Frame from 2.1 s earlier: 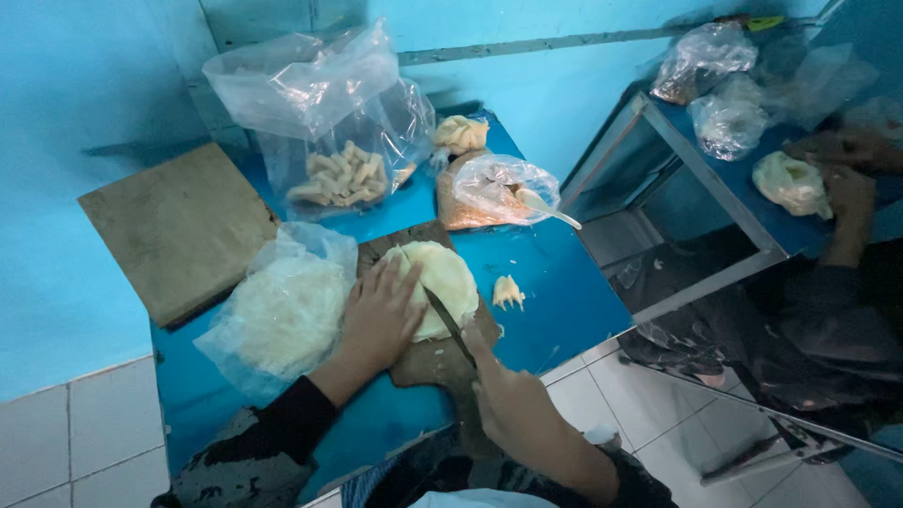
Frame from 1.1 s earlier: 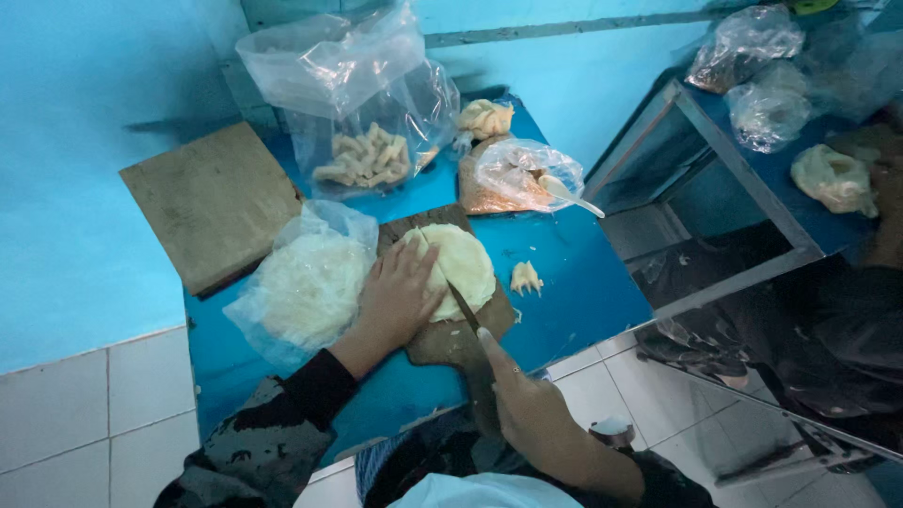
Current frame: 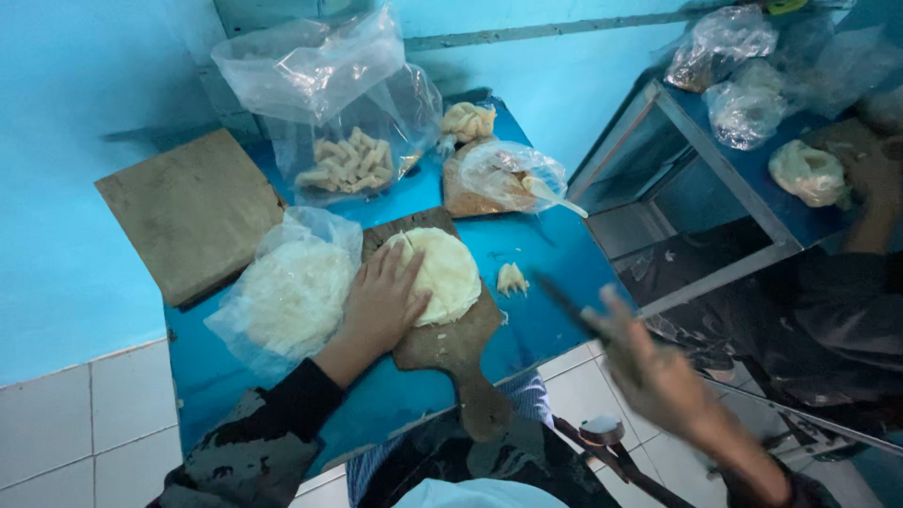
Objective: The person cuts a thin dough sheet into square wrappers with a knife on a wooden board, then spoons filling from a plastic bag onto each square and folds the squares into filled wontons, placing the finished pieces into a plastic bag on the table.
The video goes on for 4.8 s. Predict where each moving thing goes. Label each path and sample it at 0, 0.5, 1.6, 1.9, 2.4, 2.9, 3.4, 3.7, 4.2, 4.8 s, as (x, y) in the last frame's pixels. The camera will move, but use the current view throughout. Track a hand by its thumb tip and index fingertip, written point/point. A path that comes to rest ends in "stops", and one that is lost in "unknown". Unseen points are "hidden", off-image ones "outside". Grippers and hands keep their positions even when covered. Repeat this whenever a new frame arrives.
knife with wooden handle: (586, 322) (561, 274) (550, 245) (550, 245) (550, 245) (550, 245) (550, 245) (550, 245) (560, 264) (569, 284)
stack of thin dough sheets: (435, 274) (435, 275) (436, 284) (462, 261) (428, 286) stops
left hand: (427, 294)/(419, 252) (422, 286)/(396, 240) (399, 288)/(406, 271) (385, 290)/(397, 265) (282, 256)/(274, 213) (370, 269)/(366, 227) (400, 280)/(391, 246) (399, 295)/(388, 257) (402, 302)/(390, 262) (443, 348)/(426, 289)
right hand: (607, 365)/(612, 290) (568, 313)/(546, 274) (419, 256)/(364, 199) (462, 242)/(423, 184) (444, 256)/(433, 191) (443, 245)/(451, 190) (454, 263)/(451, 210) (455, 277)/(452, 217) (509, 276)/(522, 214) (576, 318)/(581, 269)

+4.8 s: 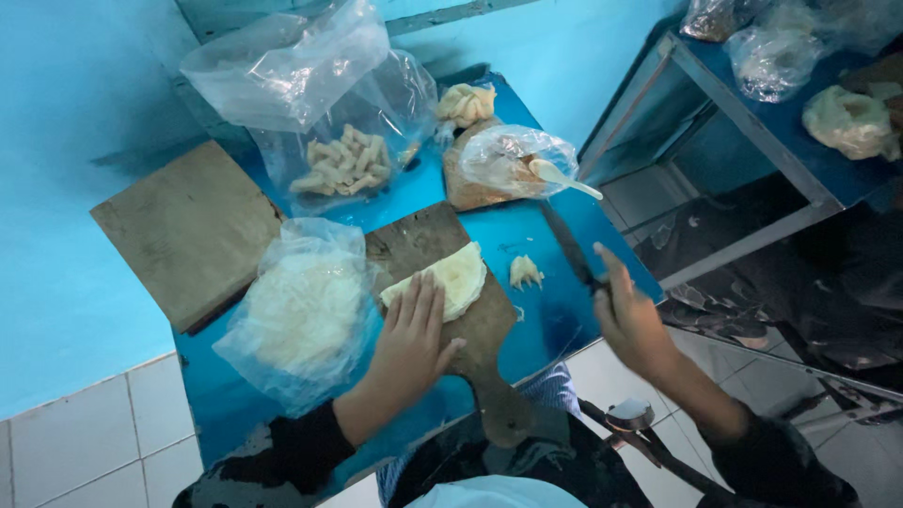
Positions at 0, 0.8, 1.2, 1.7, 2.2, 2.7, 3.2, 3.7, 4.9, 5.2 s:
knife with wooden handle: (587, 275) (467, 317) (460, 316) (458, 317) (458, 318) (457, 317) (456, 316) (455, 315) (452, 308) (441, 305)
left hand: (460, 343)/(438, 285) (472, 357)/(446, 296) (474, 355)/(445, 297) stops
right hand: (597, 301)/(599, 249) (491, 364)/(488, 302) (491, 362)/(484, 301) (491, 364)/(484, 302) (492, 363)/(484, 299) (494, 363)/(486, 300) (493, 364)/(484, 300) (493, 365)/(483, 302) (505, 352)/(476, 280) (493, 339)/(466, 270)

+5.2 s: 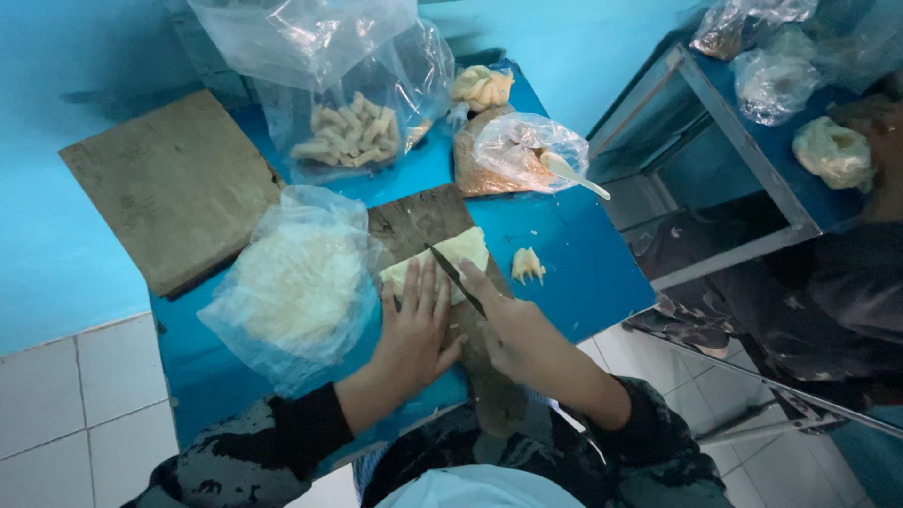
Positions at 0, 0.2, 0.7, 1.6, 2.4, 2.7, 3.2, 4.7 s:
knife with wooden handle: (464, 288) (470, 297) (476, 306) (463, 294) (464, 296) (474, 309) (595, 311) (597, 272)
left hand: (462, 339)/(443, 278) (462, 338)/(444, 281) (460, 336)/(442, 277) (457, 332)/(444, 280) (448, 326)/(435, 279) (449, 325)/(436, 277) (450, 322)/(436, 276) (424, 293)/(422, 261)
right hand: (486, 328)/(467, 257) (498, 349)/(481, 280) (500, 352)/(483, 289) (487, 345)/(471, 296) (489, 356)/(471, 305) (501, 363)/(483, 315) (607, 344)/(626, 267) (479, 264)/(440, 178)

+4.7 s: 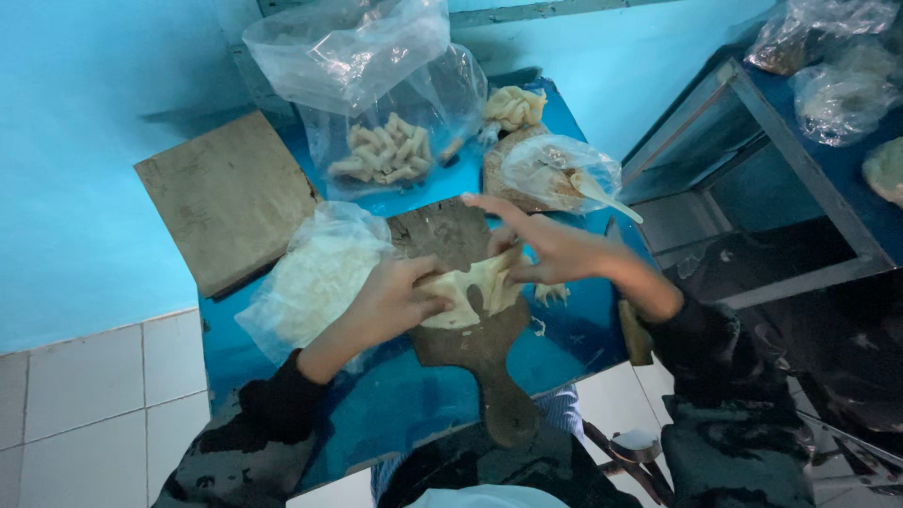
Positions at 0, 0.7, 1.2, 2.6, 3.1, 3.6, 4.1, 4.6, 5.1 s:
stack of thin dough sheets: (471, 294) (502, 249) (418, 231) (427, 225) (419, 230) stops
plastic bag of dough sheets: (316, 282) (316, 282) (343, 309) (311, 302) stops
quarter-cut dough wrapper: hidden hidden hidden hidden (466, 230) (461, 281) (449, 286) (447, 309) (433, 319)
quarter-cut dough wrapper: hidden hidden hidden hidden hidden hidden hidden (482, 273) (493, 252)
left hand: (448, 308)/(448, 277) (441, 221)/(430, 205) (369, 273)/(360, 219) (423, 214)/(404, 179) (450, 233)/(474, 227) (454, 285)/(465, 265) (454, 303)/(467, 269) (434, 308)/(455, 277) (431, 312)/(433, 285)
right hand: (504, 282)/(468, 196) (499, 250)/(463, 166) (390, 218)/(385, 117) (423, 191)/(417, 122) (474, 248)/(481, 193) (480, 286)/(475, 232) (463, 315)/(457, 265) (496, 256)/(497, 217) (507, 240)/(511, 202)

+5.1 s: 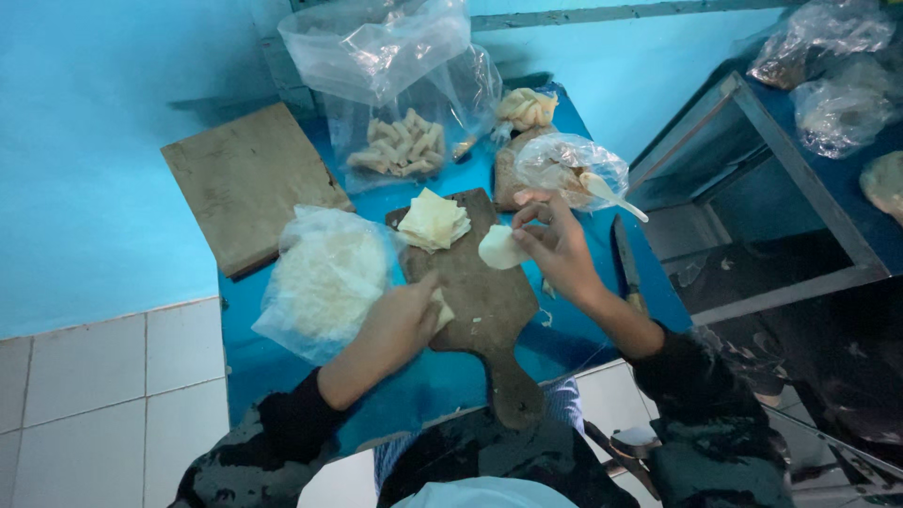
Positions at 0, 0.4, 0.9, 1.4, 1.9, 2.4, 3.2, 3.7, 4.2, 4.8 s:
quarter-cut dough wrapper: (501, 247) (468, 283) (473, 295) (469, 300) (469, 301) (521, 267) (475, 256) (472, 265) stops
quarter-cut dough wrapper: hidden hidden hidden hidden hidden (453, 318) (482, 326) (482, 326) (478, 328) (478, 287)
left hand: (438, 304)/(441, 279) (466, 305)/(473, 296) (461, 334)/(467, 266) (465, 340)/(464, 262) (465, 336)/(463, 260) (436, 330)/(455, 267) (466, 255)/(473, 220) (458, 275)/(460, 233) (456, 297)/(453, 287) (434, 249)/(429, 243)
right hand: (515, 236)/(521, 200) (501, 319)/(482, 307) (481, 344)/(497, 311) (476, 333)/(483, 304) (486, 320)/(493, 279) (549, 261)/(563, 230) (488, 261)/(493, 219) (487, 269)/(491, 229) (491, 316)/(491, 272) (476, 263)/(482, 218)

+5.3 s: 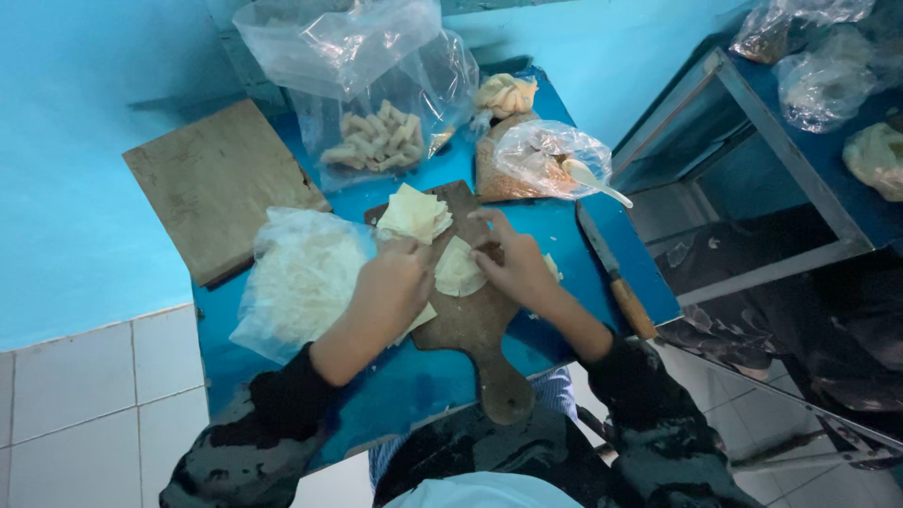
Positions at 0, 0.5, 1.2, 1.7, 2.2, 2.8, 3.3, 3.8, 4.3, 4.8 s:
quarter-cut dough wrapper: (420, 317) (420, 317) (420, 317) (420, 317) (420, 317) hidden hidden (411, 312) (429, 285) (469, 303)
left hand: (430, 276)/(427, 259) (456, 259)/(460, 246) (464, 275)/(464, 269) (453, 240)/(454, 222) (456, 290)/(457, 267) (449, 293)/(452, 281) (453, 292)/(449, 286) (395, 298)/(405, 270) (416, 278)/(407, 271) (468, 306)/(457, 289)
right hand: (471, 254)/(471, 212) (486, 277)/(482, 231) (495, 279)/(497, 259) (480, 265)/(486, 226) (486, 270)/(490, 227) (478, 297)/(478, 248) (478, 289)/(474, 258) (478, 294)/(479, 264) (452, 317)/(462, 283) (465, 303)/(479, 253)

